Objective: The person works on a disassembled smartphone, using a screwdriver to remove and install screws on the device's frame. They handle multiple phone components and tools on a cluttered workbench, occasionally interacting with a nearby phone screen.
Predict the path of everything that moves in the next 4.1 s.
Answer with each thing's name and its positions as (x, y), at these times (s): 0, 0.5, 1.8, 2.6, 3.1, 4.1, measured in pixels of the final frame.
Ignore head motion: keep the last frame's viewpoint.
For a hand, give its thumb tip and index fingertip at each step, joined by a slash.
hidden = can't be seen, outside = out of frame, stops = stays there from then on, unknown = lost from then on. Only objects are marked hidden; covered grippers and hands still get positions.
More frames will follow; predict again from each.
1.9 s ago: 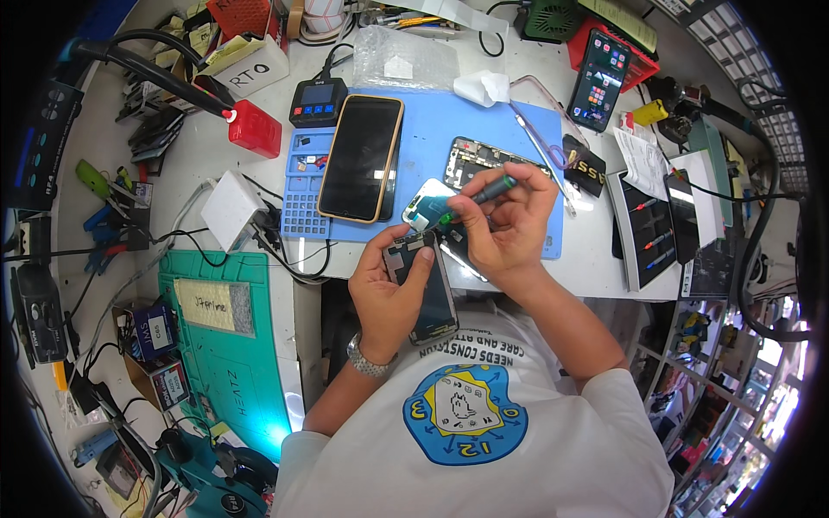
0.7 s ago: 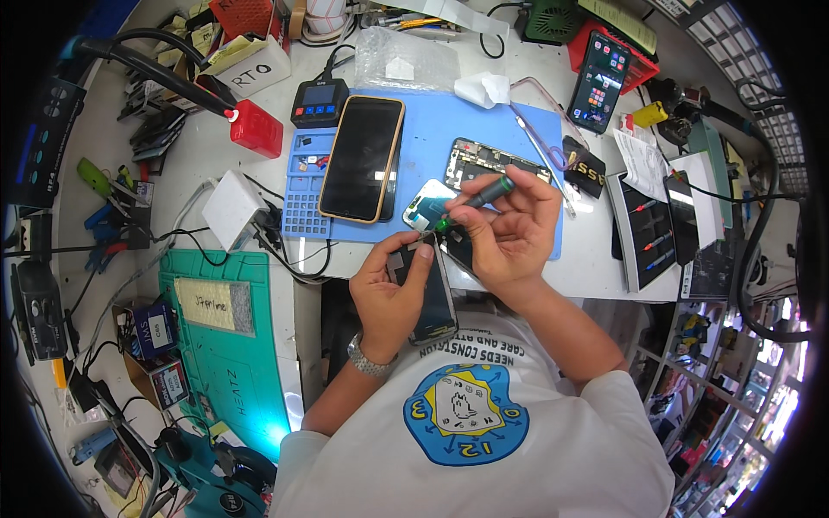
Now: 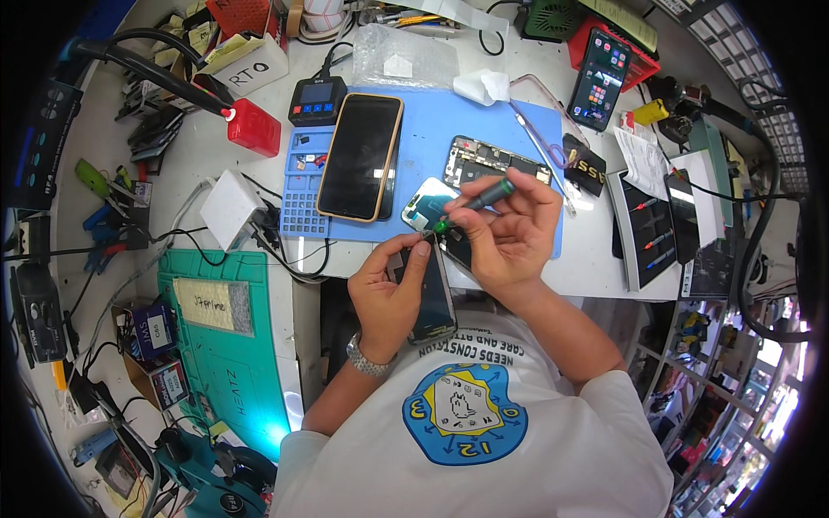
green precision screwdriver: (471, 206) (473, 207) (484, 216) (455, 244) (467, 239) (488, 157)
left hand: (425, 249)/(416, 235) (426, 249)/(414, 232) (426, 247)/(411, 230) (426, 247)/(412, 229) (427, 246)/(412, 228) (422, 248)/(401, 221)
right hand: (461, 215)/(508, 174) (461, 217)/(510, 172) (469, 225)/(517, 189) (458, 253)/(470, 231) (469, 244)/(471, 226) (468, 171)/(508, 123)

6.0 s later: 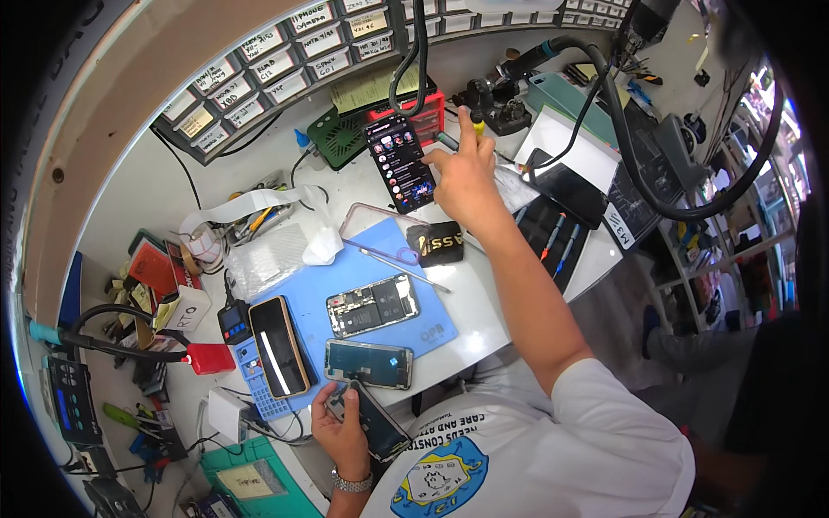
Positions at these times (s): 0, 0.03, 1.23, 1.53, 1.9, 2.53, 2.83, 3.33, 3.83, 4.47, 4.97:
green precision screwdriver: (451, 142) (452, 143) (451, 140) (454, 145) (443, 148) (430, 146) (432, 145) (452, 144) (451, 148) (449, 152) (448, 154)
right hand: (445, 178)/(428, 162) (446, 179)/(428, 163) (453, 181)/(420, 152) (454, 186)/(431, 173) (453, 187)/(421, 172) (435, 181)/(401, 160) (437, 180)/(403, 161) (453, 184)/(431, 173) (452, 187)/(432, 180) (451, 189)/(435, 185) (450, 191)/(434, 187)

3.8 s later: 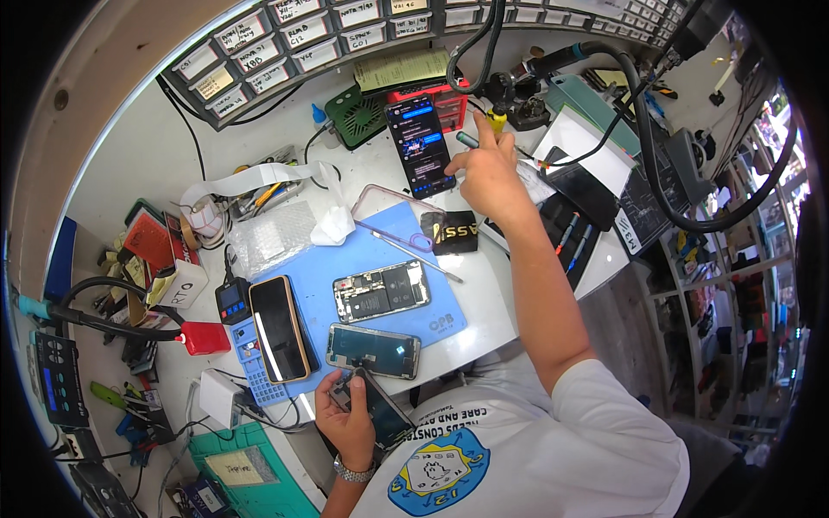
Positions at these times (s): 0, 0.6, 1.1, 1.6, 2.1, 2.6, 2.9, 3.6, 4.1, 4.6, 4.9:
green precision screwdriver: (470, 141) (468, 145) (466, 147) (466, 148) (465, 148) (463, 149) (461, 146) (475, 136) (472, 137) (448, 149) (452, 150)
right hand: (469, 181)/(448, 172) (467, 183)/(450, 177) (466, 184)/(450, 180) (476, 188)/(448, 179) (466, 186)/(448, 181) (472, 189)/(444, 180) (471, 189)/(440, 177) (478, 183)/(446, 161) (474, 183)/(445, 159) (460, 194)/(426, 179) (464, 194)/(436, 183)

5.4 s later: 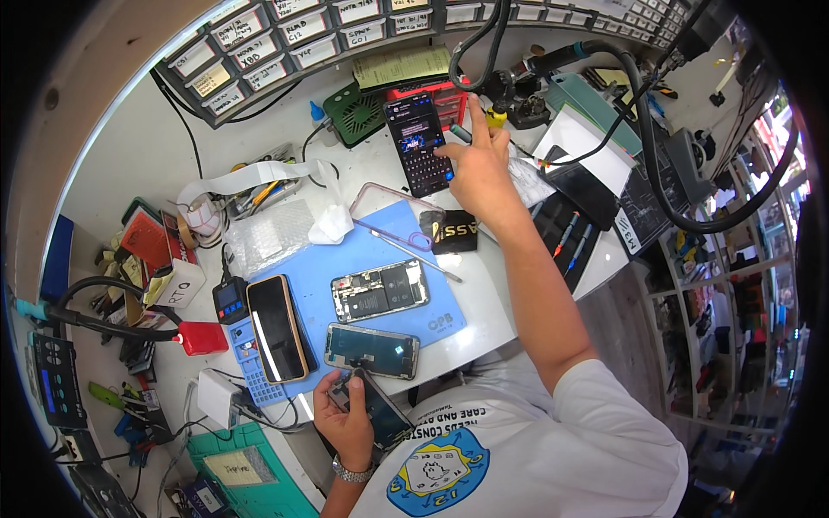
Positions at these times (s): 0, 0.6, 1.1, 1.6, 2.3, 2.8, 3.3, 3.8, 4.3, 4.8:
green precision screwdriver: (464, 135) (459, 128) (470, 131) (469, 137) (459, 137) (460, 137) (439, 149) (477, 132) (478, 129) (472, 133)
right hand: (464, 177)/(436, 154) (452, 164)/(426, 131) (467, 174)/(438, 147) (470, 183)/(444, 167) (462, 184)/(432, 164) (465, 182)/(434, 163) (443, 189)/(415, 179) (475, 177)/(449, 157) (473, 176)/(447, 151) (471, 180)/(443, 157)

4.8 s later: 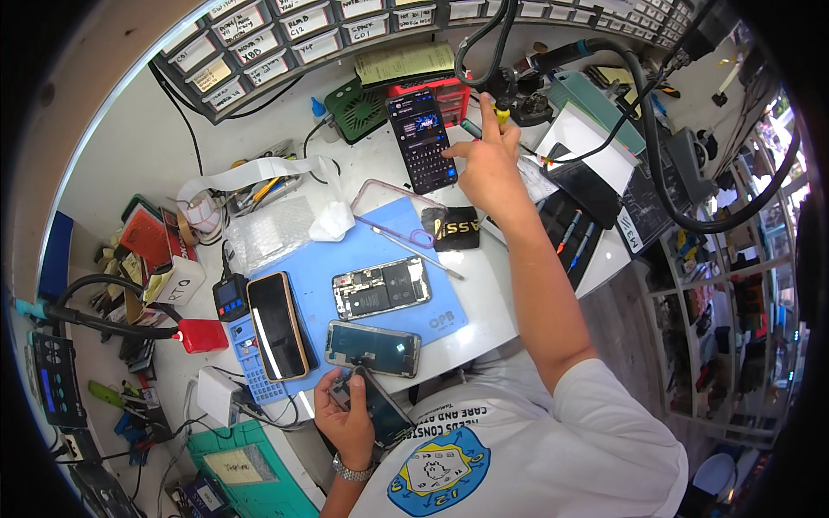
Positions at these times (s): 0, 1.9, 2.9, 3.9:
green precision screwdriver: (474, 129) (465, 139) (461, 136) (458, 137)
right hand: (473, 177)/(445, 153) (470, 182)/(443, 171) (467, 184)/(438, 167) (458, 177)/(430, 164)

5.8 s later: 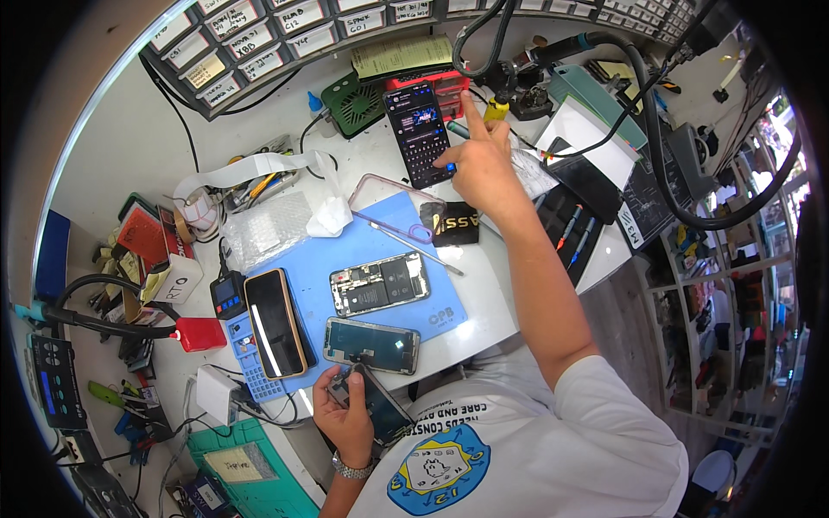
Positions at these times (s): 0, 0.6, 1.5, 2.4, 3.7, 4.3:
green precision screwdriver: (461, 131) (445, 137) (472, 130) (466, 132) (466, 131) (460, 135)

